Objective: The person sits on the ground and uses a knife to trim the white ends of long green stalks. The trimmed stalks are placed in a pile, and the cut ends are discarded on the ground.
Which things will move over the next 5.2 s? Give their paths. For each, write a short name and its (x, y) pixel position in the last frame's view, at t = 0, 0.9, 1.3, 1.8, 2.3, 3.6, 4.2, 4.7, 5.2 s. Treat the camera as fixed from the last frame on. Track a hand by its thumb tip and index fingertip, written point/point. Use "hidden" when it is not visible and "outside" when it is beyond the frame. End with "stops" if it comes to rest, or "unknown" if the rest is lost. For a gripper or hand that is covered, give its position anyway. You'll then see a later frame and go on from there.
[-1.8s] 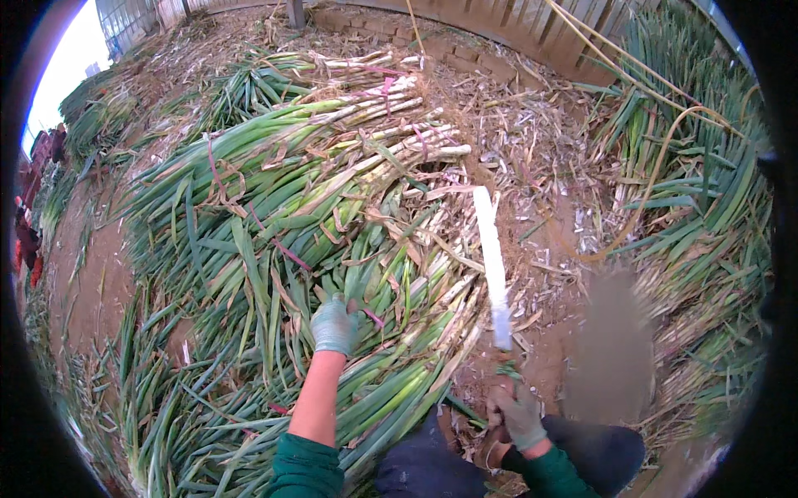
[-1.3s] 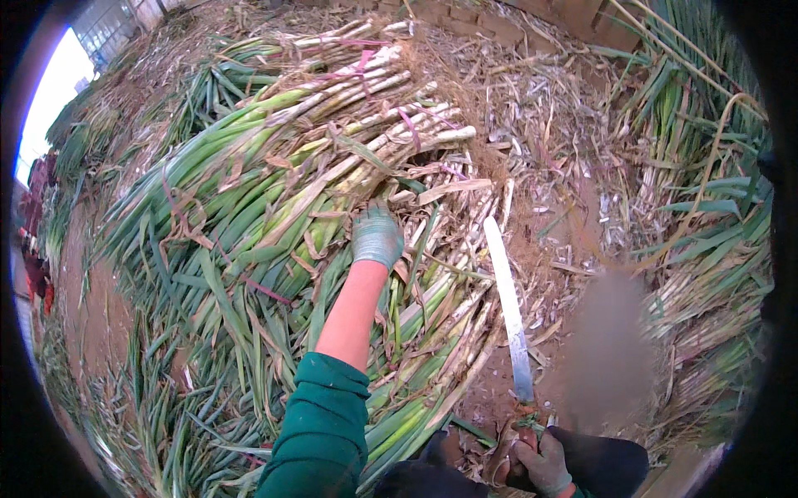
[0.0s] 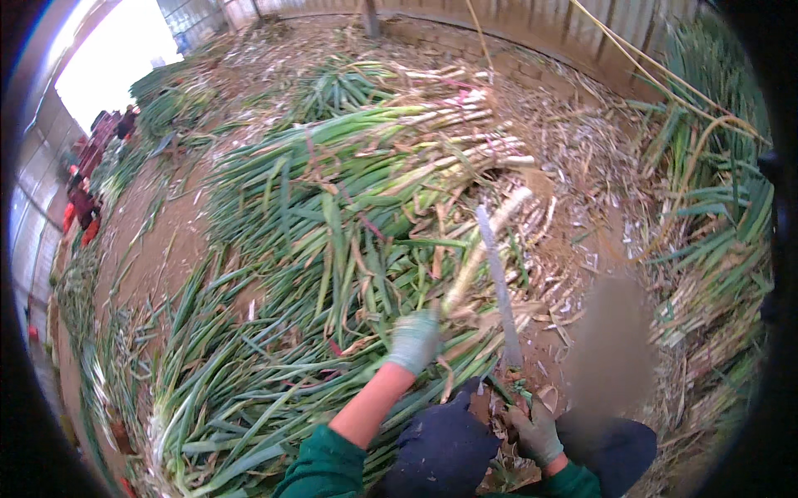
long knife: (506, 314) (514, 316) (499, 359) (451, 312) (413, 274) (487, 243) (483, 206) (541, 250) (520, 253)
bundle of green onions: (393, 199) (388, 211) (392, 245) (369, 247) (356, 231) (408, 234) (405, 231) (410, 256) (425, 285)
green onion stalk: (459, 286) (480, 341) (480, 341) hidden hidden hidden hidden hidden hidden
left hand: (439, 332)/(437, 303) (377, 253)/(378, 257) (399, 307)/(405, 308) (409, 302)/(409, 300) (440, 307)/(439, 303) (376, 236)/(357, 232) (375, 237)/(354, 238) (425, 305)/(409, 305) (425, 311)/(411, 294)
right hand: (514, 411)/(514, 405) (516, 414)/(516, 401) (531, 431)/(539, 403) (545, 314)/(525, 283) (455, 294)/(433, 273) (480, 283)/(472, 284) (469, 232)/(474, 240) (522, 332)/(524, 334) (536, 308)/(540, 285)

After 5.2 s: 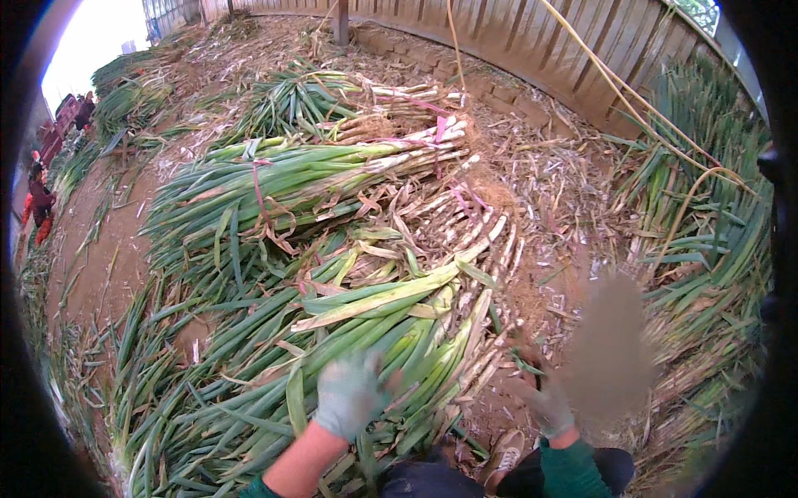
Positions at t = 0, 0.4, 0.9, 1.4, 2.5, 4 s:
long knife: (501, 317) (511, 313) (537, 285) (491, 220) (263, 168) hidden
bundle of green onions with dry leaves: (355, 259) (352, 257) (403, 315) (403, 301) (374, 322) (396, 334)
left hand: (393, 380)/(376, 360) (337, 248)/(329, 251) (448, 339)/(421, 329) (407, 288)/(391, 276) (366, 332)/(355, 338) (344, 426)/(330, 400)
right hand: (518, 379)/(521, 351) (536, 421)/(547, 395) (547, 398)/(554, 374) (543, 348)/(550, 308) (278, 167)/(288, 166) (610, 466)/(628, 444)

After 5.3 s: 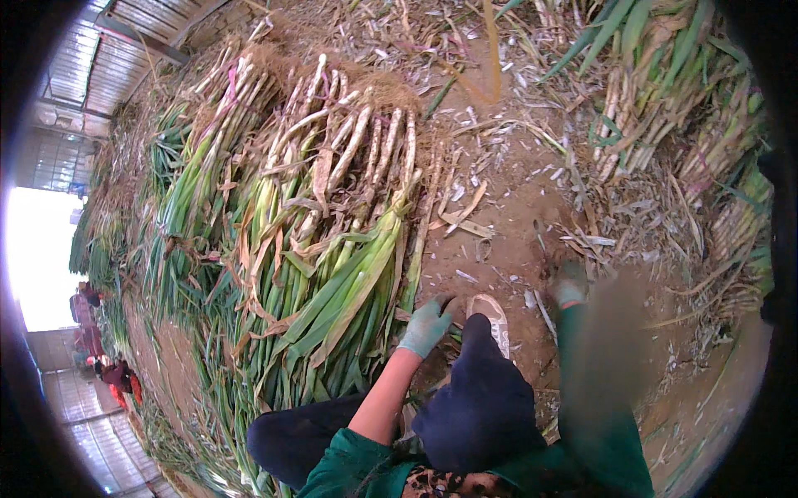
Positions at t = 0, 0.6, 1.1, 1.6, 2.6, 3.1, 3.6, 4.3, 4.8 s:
air peeling gun with thin metal nozzle: (552, 264) (419, 288) (436, 297) (447, 289) (443, 244) (427, 189) (442, 266) (430, 324) (428, 316)
green onion stalk: (384, 237) (384, 237) (388, 238) (391, 232) (392, 247) (397, 257) (411, 253) stops
left hand: (455, 303)/(452, 295) (418, 264)/(407, 272) (377, 283)/(353, 278) (383, 280)/(360, 274) (379, 320)/(359, 318) (389, 332)/(371, 327) (381, 326)/(365, 319) (344, 299)/(329, 295) (366, 305)/(352, 291)
right hand: (549, 285)/(553, 277) (434, 325)/(451, 280) (467, 328)/(466, 287) (467, 319)/(471, 280) (457, 278)/(464, 249) (441, 219)/(451, 196) (457, 294)/(464, 259) (462, 346)/(454, 318) (460, 336)/(454, 306)

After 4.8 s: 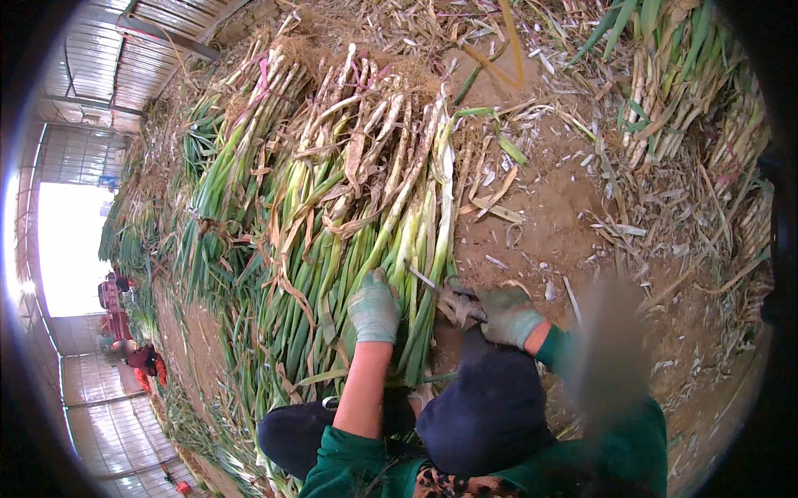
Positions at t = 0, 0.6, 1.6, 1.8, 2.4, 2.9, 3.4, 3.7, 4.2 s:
air peeling gun with thin metal nozzle: (454, 301) (465, 273) (482, 194) (473, 240) (471, 222) (481, 226) (502, 250) (491, 299) (486, 298)
green onion stalk: (407, 243) (415, 240) (452, 248) (429, 258) (443, 261) (441, 261) (471, 266) (493, 245) (493, 245)
green onion stalk: hidden hidden hidden hidden hidden hidden (441, 257) (458, 253) (446, 251)
left hand: (393, 289)/(379, 274) (413, 289)/(393, 272) (448, 317)/(423, 301) (432, 319)/(418, 306) (439, 335)/(423, 319) (440, 326)/(423, 317) (470, 339)/(455, 333) (468, 321)/(460, 314) (444, 294)/(432, 277)
right hand: (485, 323)/(481, 292) (484, 303)/(488, 272) (490, 223)/(500, 204) (486, 268)/(493, 236) (483, 250)/(493, 224) (494, 249)/(493, 225) (513, 276)/(519, 248) (513, 323)/(512, 295) (506, 324)/(508, 295)

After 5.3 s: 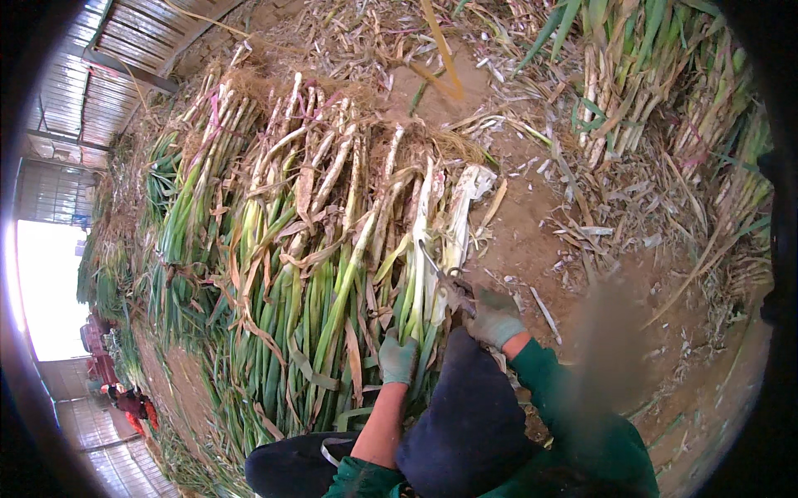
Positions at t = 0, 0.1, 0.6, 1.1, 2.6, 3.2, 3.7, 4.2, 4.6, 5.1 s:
air peeling gun with thin metal nozzle: (453, 288) (454, 287) (457, 270) (460, 217) (446, 202) (418, 302) (422, 327) (404, 239) (414, 270) (399, 208)
green onion stalk: (418, 280) (418, 281) (420, 283) (436, 287) (412, 291) (422, 291) stops
green onion stalk: (349, 274) (349, 274) (349, 274) (349, 274) (349, 274) (343, 286) (358, 293) (362, 286) (367, 283) (382, 281)
left hand: (411, 337)/(400, 329) (412, 338)/(402, 329) (413, 342)/(402, 333) (430, 356)/(419, 347) (402, 364)/(401, 354) (336, 325)/(320, 318) (357, 316)/(348, 319) (359, 327)/(353, 332) (369, 339)/(360, 346) (394, 358)/(379, 359)
right hand: (470, 313)/(477, 285) (470, 319)/(479, 288) (474, 300)/(481, 268) (472, 245)/(482, 229) (461, 226)/(466, 211) (445, 325)/(438, 300) (452, 348)/(446, 316) (429, 266)/(430, 242) (435, 296)/(439, 266) (421, 234)/(425, 211)

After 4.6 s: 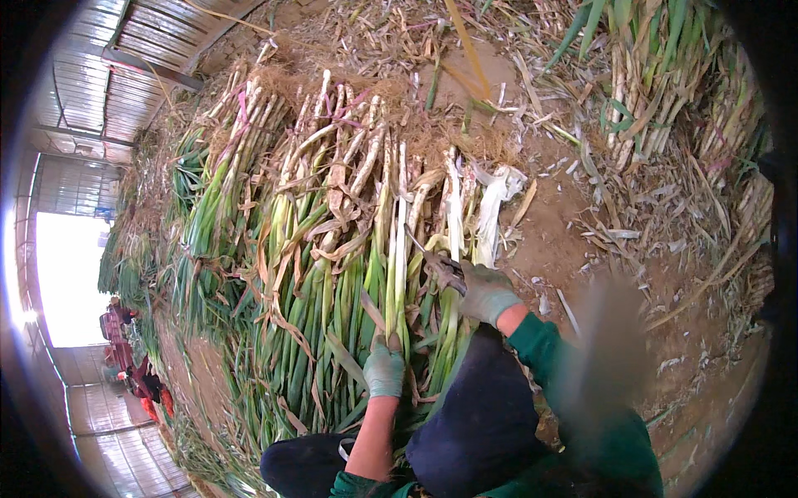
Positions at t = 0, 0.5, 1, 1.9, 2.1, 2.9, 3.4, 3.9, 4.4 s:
air peeling gun with thin metal nozzle: (444, 269) (431, 206) (432, 213) (452, 213) (435, 289) (445, 272) (439, 311) (434, 240) (444, 276)
green onion stalk: (398, 280) (413, 280) (417, 280) (415, 265) (461, 266) (456, 271) stops
green onion stalk: (375, 261) (375, 261) (375, 261) (375, 261) (375, 261) (390, 249) (387, 268) (399, 274) (403, 279)
left hand: (396, 336)/(386, 343) (419, 356)/(404, 356) (430, 363)/(417, 358) (432, 334)/(412, 316) (448, 365)/(444, 344) (391, 288)/(374, 272) (389, 303)/(381, 304) (407, 331)/(398, 334) (415, 350)/(402, 355)
right hand: (464, 296)/(469, 265) (452, 233)/(456, 210) (448, 240)/(458, 220) (462, 244)/(471, 220) (461, 316)/(461, 291) (467, 306)/(471, 273) (470, 334)/(466, 300) (457, 270)/(460, 240) (466, 300)/(467, 267)

